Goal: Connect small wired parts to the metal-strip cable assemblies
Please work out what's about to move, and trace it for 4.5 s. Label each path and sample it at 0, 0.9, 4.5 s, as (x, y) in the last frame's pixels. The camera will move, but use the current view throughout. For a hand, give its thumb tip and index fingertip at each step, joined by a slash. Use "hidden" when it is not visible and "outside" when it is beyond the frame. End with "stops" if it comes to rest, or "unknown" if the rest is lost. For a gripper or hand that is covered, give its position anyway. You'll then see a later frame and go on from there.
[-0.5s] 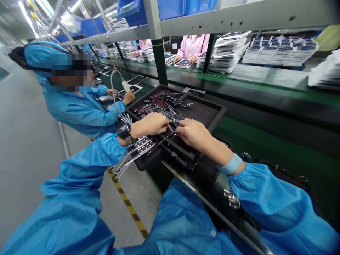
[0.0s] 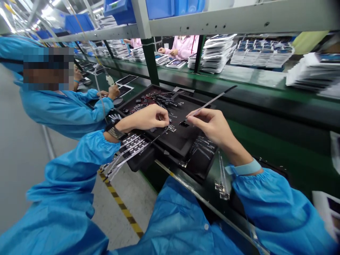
long metal-strip cable assembly: (211, 101) outside hidden
left hand: (169, 125)/(166, 126) outside (197, 119)/(195, 119)
right hand: (186, 118)/(187, 120) outside (331, 247)/(315, 242)

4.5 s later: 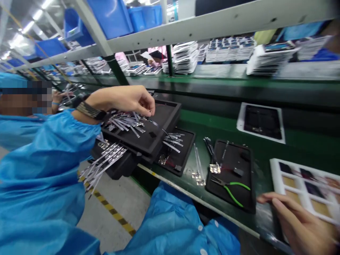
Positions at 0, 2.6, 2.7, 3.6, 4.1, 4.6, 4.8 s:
small black speaker with red wires: hidden hidden hidden (273, 168) (239, 154) (241, 157) (242, 155)
left hand: (151, 117)/(151, 117) outside outside (234, 168)/(233, 173) (168, 174)/(171, 173) (199, 181)/(200, 176) (197, 181)/(199, 176)
right hand: (272, 198)/(265, 199) outside outside (252, 189)/(249, 182) (247, 158)/(250, 156) (241, 157)/(245, 158) (239, 160)/(244, 158)

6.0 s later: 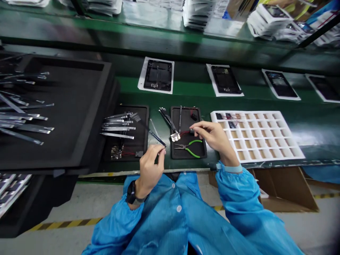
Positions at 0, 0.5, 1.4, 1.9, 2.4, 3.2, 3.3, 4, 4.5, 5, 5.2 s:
metal-strip cable with small circuit board: (154, 135) (171, 141) (176, 147) (175, 147) (176, 147) (179, 146) (179, 146) (179, 147) (190, 128) (203, 112) (200, 113)
left hand: (164, 151)/(165, 148) (172, 144)/(176, 141) (176, 147)/(178, 148) (175, 146)/(172, 145) (175, 147)/(173, 146) (177, 153)/(173, 151) (177, 153)/(174, 152) (179, 153)/(175, 151) (190, 136)/(193, 136) (206, 119)/(206, 119) (201, 120)/(200, 121)
right hand: (193, 128)/(190, 128) (177, 143)/(178, 148) (178, 146)/(179, 149) (177, 149)/(178, 152) (178, 150)/(179, 153) (177, 155)/(178, 158) (177, 157)/(179, 158) (178, 157)/(180, 158) (194, 151)/(192, 141) (202, 145)/(202, 130) (195, 141)/(191, 135)

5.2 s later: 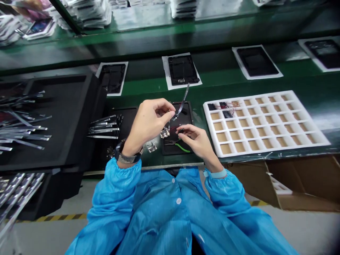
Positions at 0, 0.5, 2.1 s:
metal-strip cable with small circuit board: (181, 106) (168, 117) hidden
small gray-black speaker with red wires: (179, 130) (183, 125) (189, 123)
left hand: (174, 113)/(175, 113) (164, 126)/(165, 127) (193, 148)/(192, 148)
right hand: (177, 135)/(176, 129) (182, 126)/(182, 122) (184, 126)/(180, 122)

